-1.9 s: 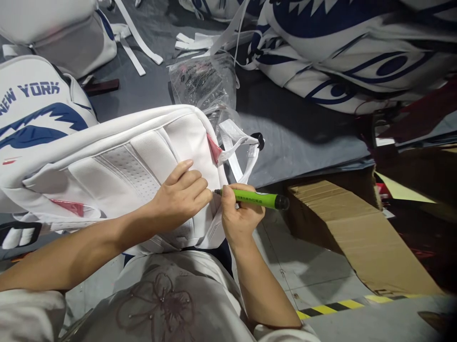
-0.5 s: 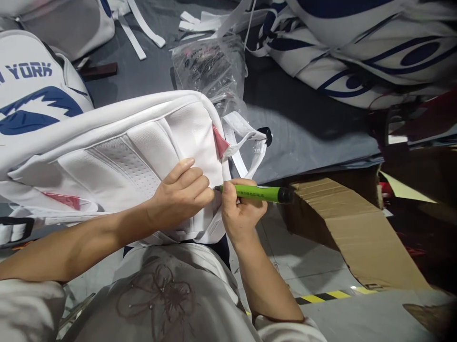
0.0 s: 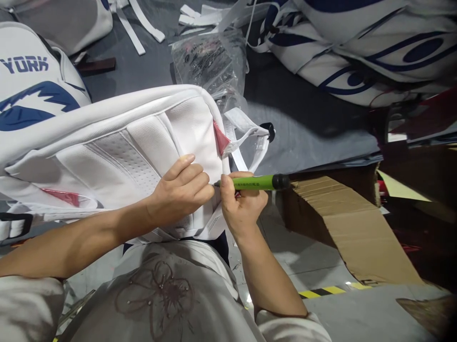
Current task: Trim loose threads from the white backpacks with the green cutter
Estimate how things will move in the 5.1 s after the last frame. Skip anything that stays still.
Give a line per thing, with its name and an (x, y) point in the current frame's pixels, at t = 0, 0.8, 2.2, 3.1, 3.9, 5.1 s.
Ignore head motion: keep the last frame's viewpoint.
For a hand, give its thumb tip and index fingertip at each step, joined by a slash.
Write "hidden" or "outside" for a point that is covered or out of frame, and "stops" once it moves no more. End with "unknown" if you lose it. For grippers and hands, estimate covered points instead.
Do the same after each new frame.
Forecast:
green pen-shaped cutter: (252, 182) (239, 164) (251, 172) hidden (188, 223) (180, 240)
white shark-print backpack: (129, 163) (129, 157) (132, 154) hidden (166, 231) (164, 227)
right hand: (222, 175)/(221, 182) (212, 169)/(222, 179) (220, 172)/(223, 179) unknown

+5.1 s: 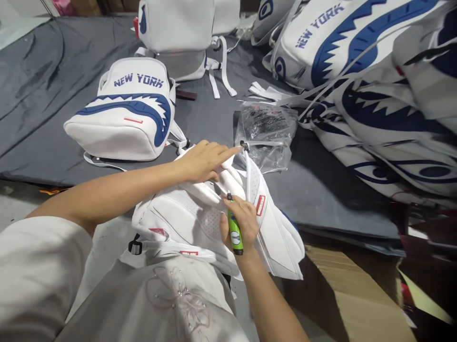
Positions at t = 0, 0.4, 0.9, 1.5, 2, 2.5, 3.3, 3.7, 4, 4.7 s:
green pen-shaped cutter: (235, 228) (242, 208) (251, 195) (241, 195) (236, 189) (233, 189) (229, 192) (227, 191) (229, 192) (233, 191)
white shark-print backpack: (214, 217) (214, 213) (211, 208) (204, 204) (202, 202) stops
left hand: (219, 177)/(240, 147) (215, 181)/(245, 151) (219, 175)/(238, 150) (219, 171)/(239, 147) (218, 173)/(238, 149) (218, 174)/(238, 151) (216, 170)/(234, 154) stops
right hand: (225, 213)/(225, 200) (231, 205)/(235, 184) (234, 188)/(232, 184) (232, 192)/(225, 187) (228, 192)/(222, 184) (227, 190)/(219, 184) (220, 187)/(219, 186) (220, 187)/(219, 187) (221, 186)/(220, 188) (224, 186)/(223, 187)

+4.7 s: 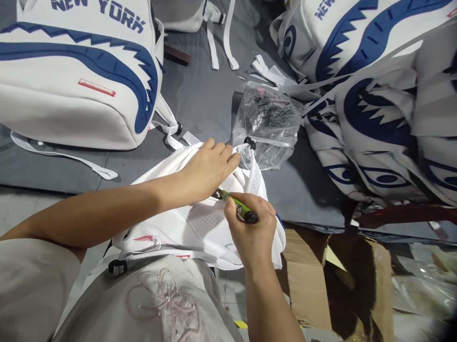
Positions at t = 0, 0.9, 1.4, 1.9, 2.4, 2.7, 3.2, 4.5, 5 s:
green pen-shaped cutter: (239, 206) (239, 209) (218, 203) (221, 203) (222, 201) (214, 199) (214, 198) (216, 197) (218, 199)
white shark-print backpack: (199, 209) (205, 213) (210, 221) (218, 221) (220, 220) (217, 219) (213, 216) (213, 215) (211, 213)
left hand: (214, 174)/(234, 155) (198, 184)/(235, 149) (189, 180)/(231, 140) (184, 170)/(227, 145) (183, 170)/(219, 139) stops
right hand: (227, 198)/(225, 198) (229, 203)/(227, 200) (209, 199)/(207, 192) (211, 200)/(210, 191) (212, 198)/(211, 189) (206, 196)/(203, 187) (207, 197)/(202, 187) (206, 191)/(204, 186) (206, 192)/(202, 185)

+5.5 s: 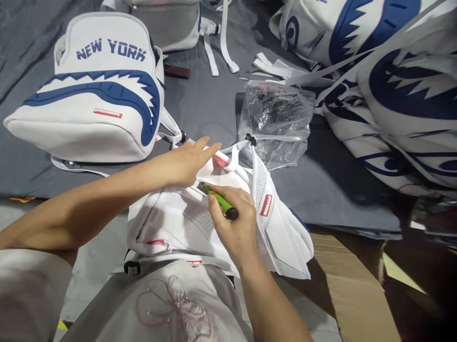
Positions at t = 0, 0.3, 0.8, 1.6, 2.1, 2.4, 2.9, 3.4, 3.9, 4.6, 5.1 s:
green pen-shaped cutter: (221, 200) (216, 200) (219, 201) hidden hidden (327, 192) (320, 276) (249, 306) (258, 268) (303, 157) (280, 221)
white shark-print backpack: (216, 215) (217, 214) (219, 216) (219, 217) (220, 215) (209, 222) (178, 285) (169, 270) (177, 256) (201, 239) (185, 252)
black and pink card tag: hidden hidden hidden hidden hidden (291, 172) (240, 233) (195, 243) (207, 237) (279, 159) (234, 209)
left hand: (186, 174)/(219, 146) (187, 174)/(218, 146) (187, 174)/(218, 145) (187, 173)/(215, 146) (186, 172)/(216, 147) (189, 173)/(217, 145) (208, 233)/(227, 243) (188, 239)/(192, 241) (198, 231)/(191, 229) (179, 209)/(187, 213) (182, 253)/(176, 231)
right hand: (208, 195)/(204, 188) (209, 195)/(204, 188) (210, 194)/(205, 188) (272, 131)/(275, 129) (273, 153)/(267, 154) (312, 179)/(304, 176) (254, 240)/(257, 213) (217, 256)/(194, 256) (207, 257)/(228, 271) (280, 159)/(283, 156) (244, 205)/(238, 203)

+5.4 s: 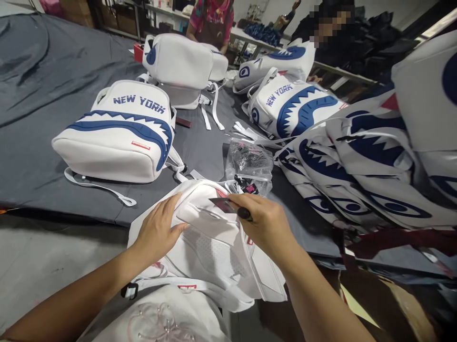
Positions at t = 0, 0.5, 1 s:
green pen-shaped cutter: (243, 213) (214, 215) (205, 221)
black and pink card tag: (224, 204) (204, 211) hidden
right hand: (237, 209)/(218, 202) (223, 217)/(205, 215) (214, 218)/(204, 217)

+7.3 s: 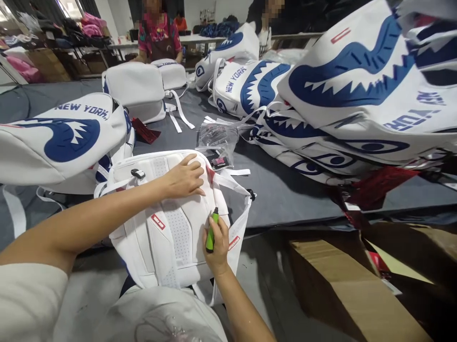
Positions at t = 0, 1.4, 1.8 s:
green pen-shaped cutter: (211, 231) (241, 212) (236, 210)
white shark-print backpack: (171, 220) (167, 207) (164, 203)
left hand: (206, 194)/(195, 184) (209, 211)/(203, 198) (210, 209)/(202, 204)
right hand: (207, 231)/(210, 219) (226, 204)/(226, 205) (219, 201)/(218, 206)

